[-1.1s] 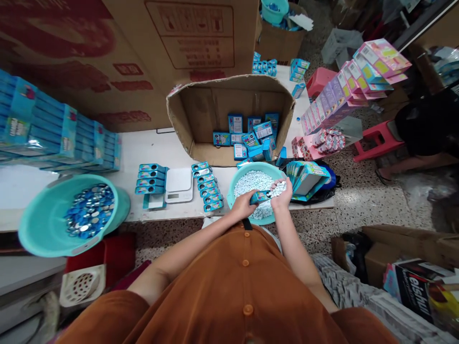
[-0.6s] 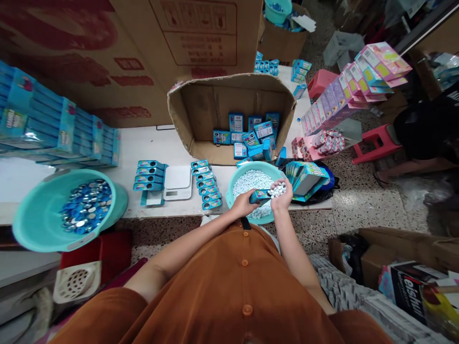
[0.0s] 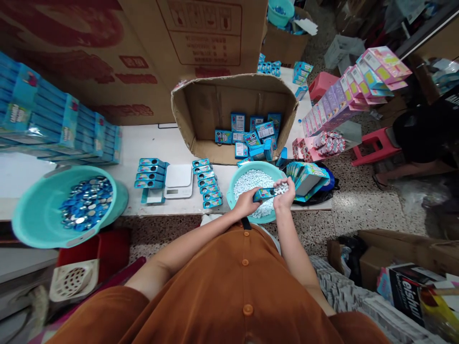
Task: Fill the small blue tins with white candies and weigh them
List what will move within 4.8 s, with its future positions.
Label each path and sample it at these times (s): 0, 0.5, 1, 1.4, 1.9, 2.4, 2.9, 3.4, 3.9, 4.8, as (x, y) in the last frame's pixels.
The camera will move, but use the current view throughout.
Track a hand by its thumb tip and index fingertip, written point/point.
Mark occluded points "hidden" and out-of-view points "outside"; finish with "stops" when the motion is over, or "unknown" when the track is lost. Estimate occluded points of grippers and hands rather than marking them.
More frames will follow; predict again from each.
small blue tin: (264, 194) (264, 195) (266, 193) (266, 191) (268, 192) (249, 190) (241, 191) (244, 194) (252, 199) (256, 196)
left hand: (260, 202)/(264, 188) (260, 200)/(265, 187) (259, 200)/(269, 187) (262, 198)/(271, 185) (265, 200)/(269, 186) (250, 197)/(250, 187) (243, 197)/(242, 187) (243, 200)/(244, 190) (248, 205)/(254, 195) (253, 205)/(258, 193)
right hand: (289, 178)/(284, 184) (292, 177)/(284, 185) (296, 175)/(286, 184) (296, 173)/(286, 181) (286, 183)/(272, 183) (265, 191)/(264, 193) (244, 201)/(246, 202) (271, 181)/(267, 186) (280, 177)/(273, 183) (284, 180)/(276, 184)

